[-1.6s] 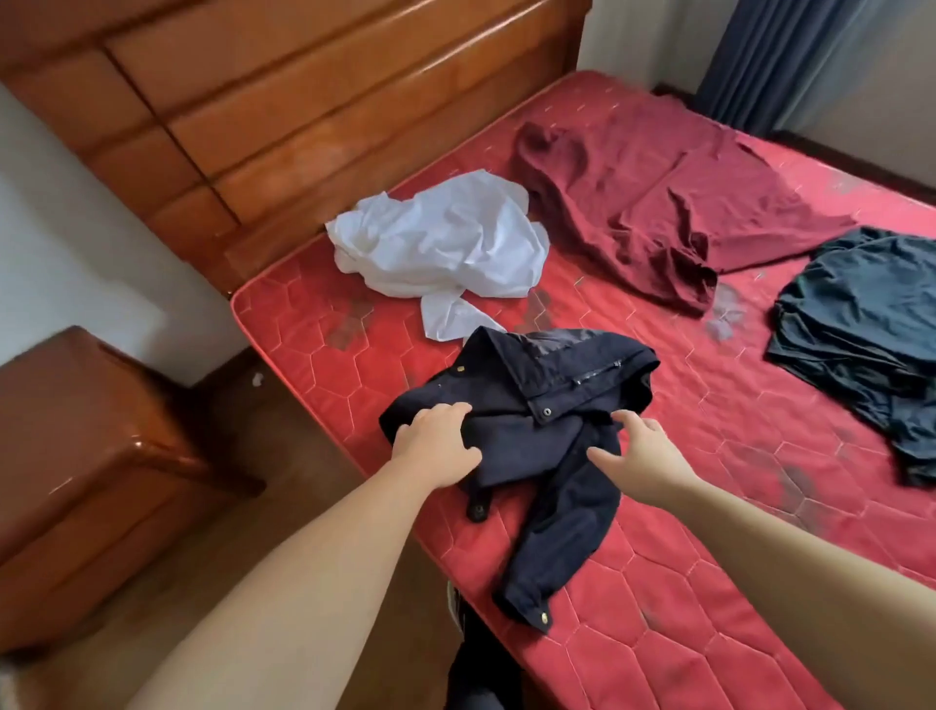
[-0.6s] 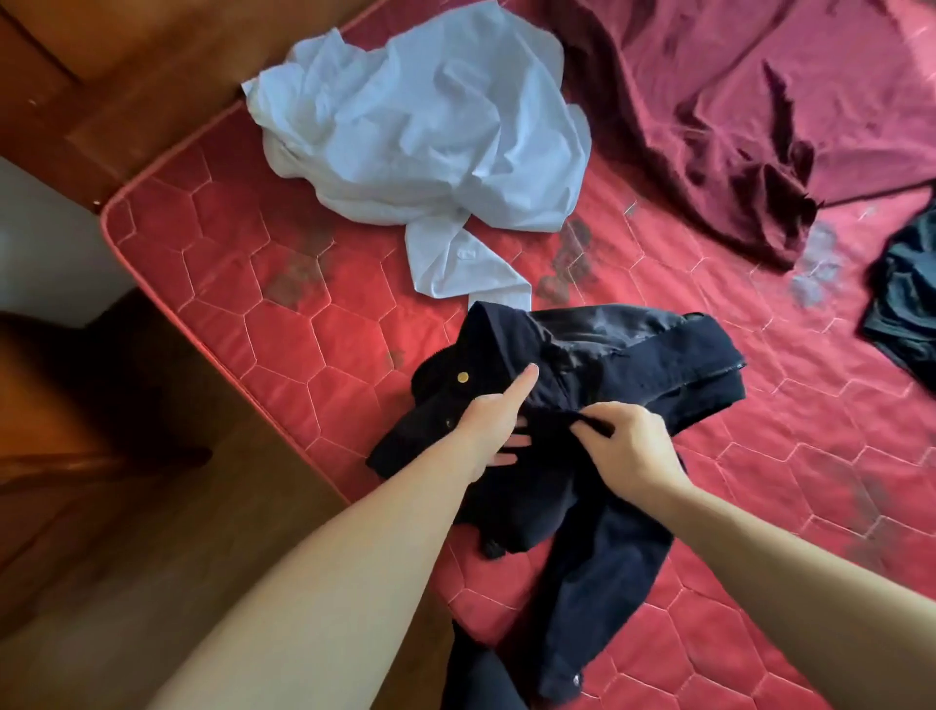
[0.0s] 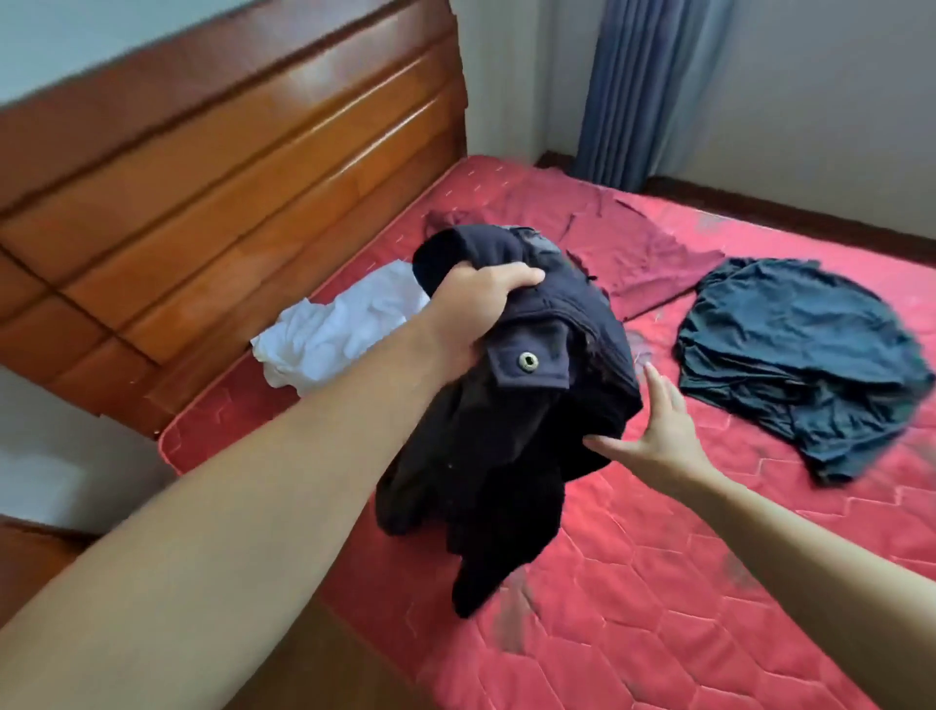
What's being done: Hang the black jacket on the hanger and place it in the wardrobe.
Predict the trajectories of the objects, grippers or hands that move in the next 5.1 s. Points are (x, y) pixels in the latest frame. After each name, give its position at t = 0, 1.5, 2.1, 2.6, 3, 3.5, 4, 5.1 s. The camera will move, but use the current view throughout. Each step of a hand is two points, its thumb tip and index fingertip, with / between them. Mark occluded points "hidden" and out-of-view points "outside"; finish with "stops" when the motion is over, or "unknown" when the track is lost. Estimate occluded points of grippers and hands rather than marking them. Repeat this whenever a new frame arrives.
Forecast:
black jacket: (505, 403) (642, 459) (719, 475) (790, 507) outside outside outside outside
left hand: (543, 280)/(548, 284) (648, 263)/(635, 301) (742, 235)/(748, 278) (924, 149)/outside outside outside outside unknown
right hand: (589, 439)/(640, 366) (791, 346)/(787, 405) (875, 158)/(851, 152) outside/(849, 299) unknown

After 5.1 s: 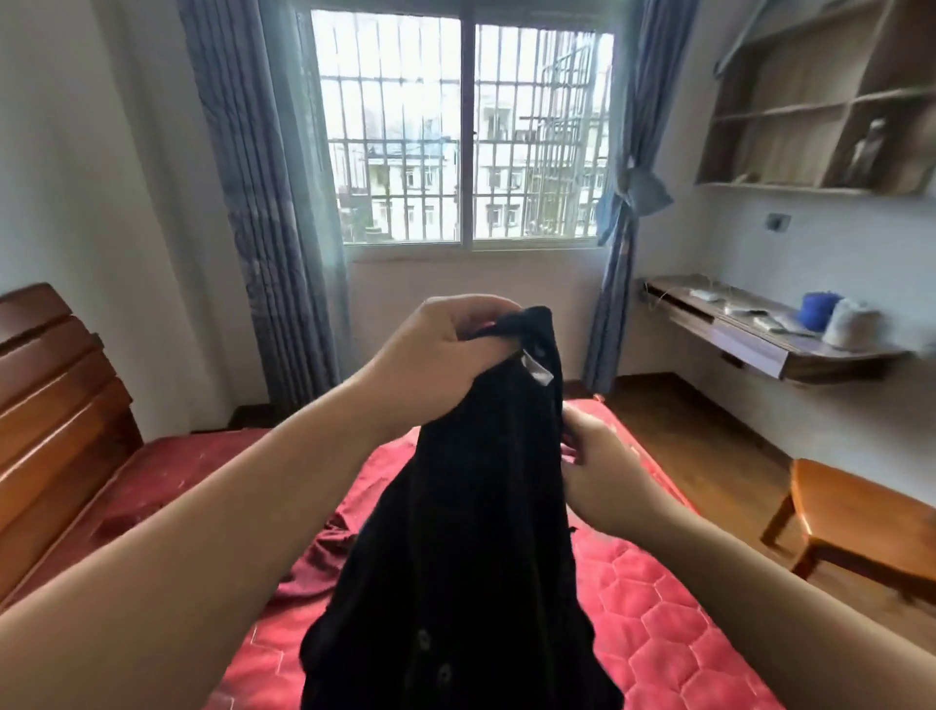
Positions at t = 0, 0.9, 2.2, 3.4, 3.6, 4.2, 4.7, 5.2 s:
black jacket: (475, 556) outside hidden hidden hidden hidden hidden hidden
left hand: (516, 342)/(538, 339) (676, 579)/(718, 555) unknown

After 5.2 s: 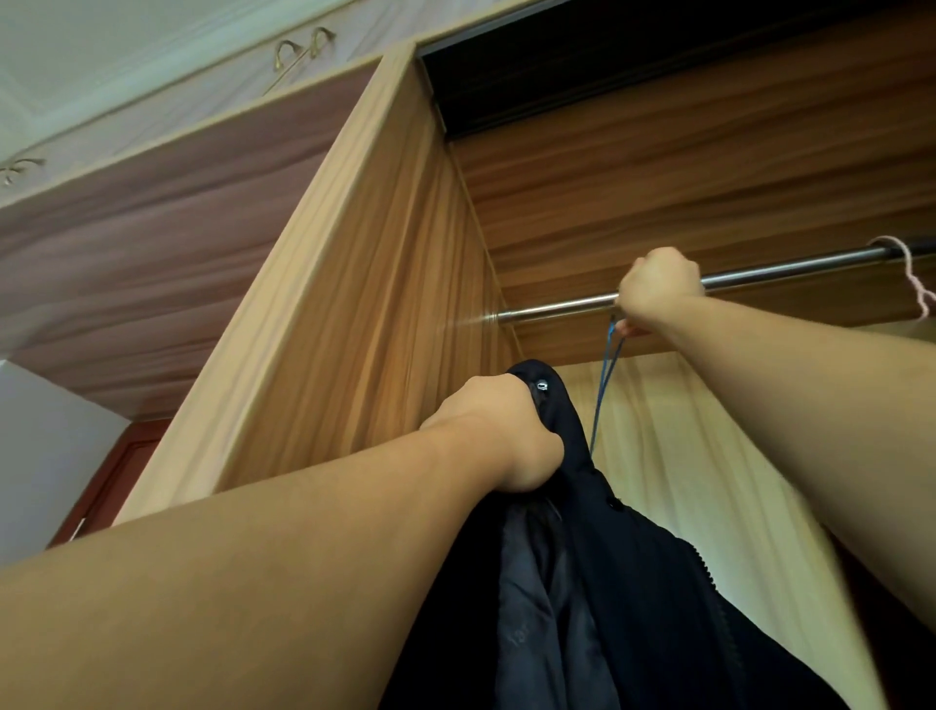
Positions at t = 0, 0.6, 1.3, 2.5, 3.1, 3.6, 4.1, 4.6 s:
black jacket: (570, 600) (577, 689) hidden hidden hidden hidden hidden hidden
blue wire hanger: (611, 354) (664, 460) outside hidden hidden hidden hidden hidden
left hand: (545, 442)/(516, 442) (571, 482)/(527, 477) outside unknown
right hand: (635, 282)/(629, 299) (733, 480)/(728, 491) outside unknown

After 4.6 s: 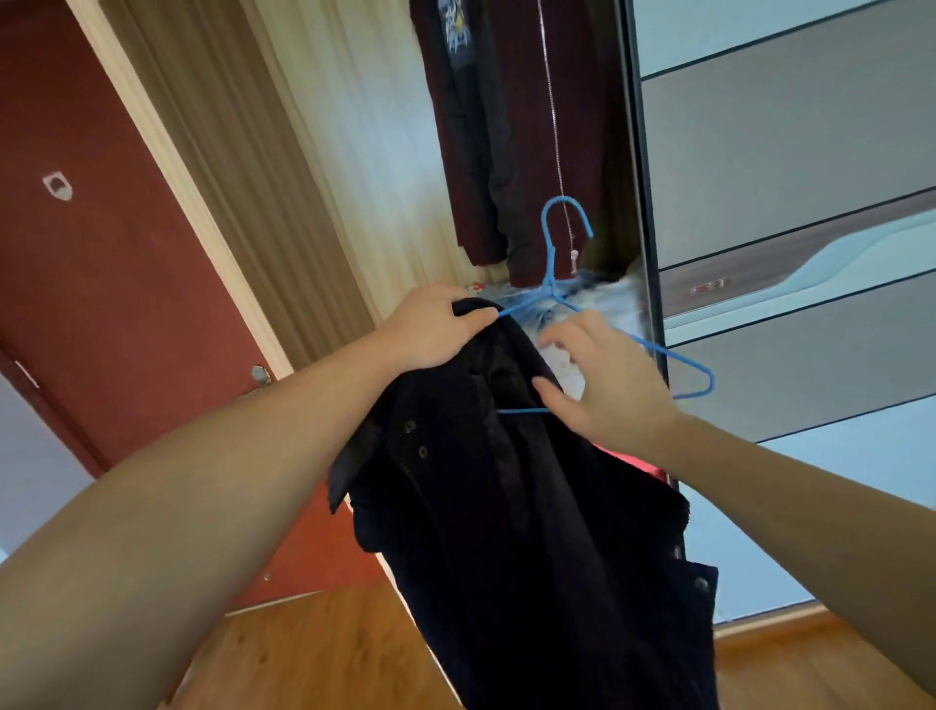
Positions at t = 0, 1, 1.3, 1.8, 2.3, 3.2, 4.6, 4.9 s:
black jacket: (534, 534) (424, 502) (426, 489) (454, 438) (448, 444) (481, 475) (469, 435) (423, 361)
blue wire hanger: (563, 344) (407, 356) (383, 345) (410, 283) (422, 288) (438, 324) (406, 280) (352, 169)
left hand: (496, 307)/(485, 328) (314, 309)/(307, 324) (304, 313)/(299, 324) (347, 284)/(350, 289) (365, 265)/(372, 263) (337, 347)/(338, 320) (361, 234)/(355, 257) (300, 136)/(309, 120)
right hand: (536, 382)/(541, 355) (560, 355)/(548, 324) (531, 307)/(530, 283) (524, 161)/(526, 146) (459, 239)/(450, 232) (392, 270)/(429, 299) (469, 294)/(481, 331) (403, 158)/(427, 194)

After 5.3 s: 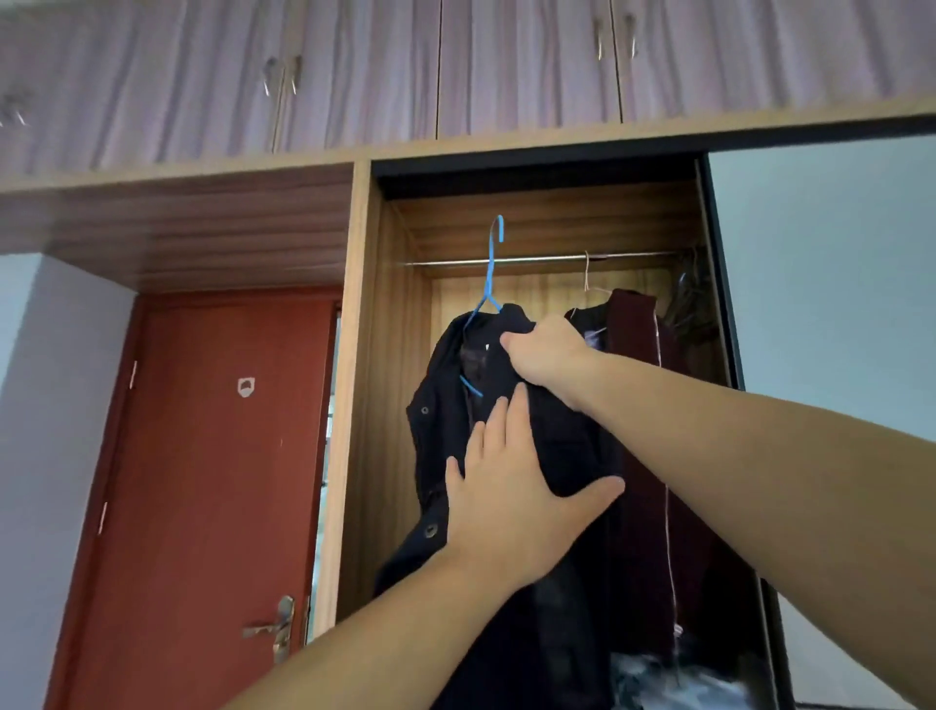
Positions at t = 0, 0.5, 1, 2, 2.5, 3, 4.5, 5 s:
black jacket: (490, 483) (489, 413) (471, 397) (454, 384) (466, 379) (485, 363) (521, 398) hidden
blue wire hanger: (487, 322) (491, 264) (480, 316) (453, 326) (449, 314) (453, 298) (482, 317) (478, 321)
left hand: (620, 473)/(528, 373) (525, 364)/(499, 323) (508, 379)/(495, 345) (467, 363)/(469, 348) (482, 350)/(466, 328) (485, 316)/(471, 300) (522, 352)/(497, 325) unknown
right hand: (507, 336)/(515, 354) (496, 300)/(498, 304) (491, 324)/(495, 333) (465, 329)/(468, 335) (462, 314)/(468, 319) (468, 291)/(470, 289) (505, 314)/(510, 321) unknown

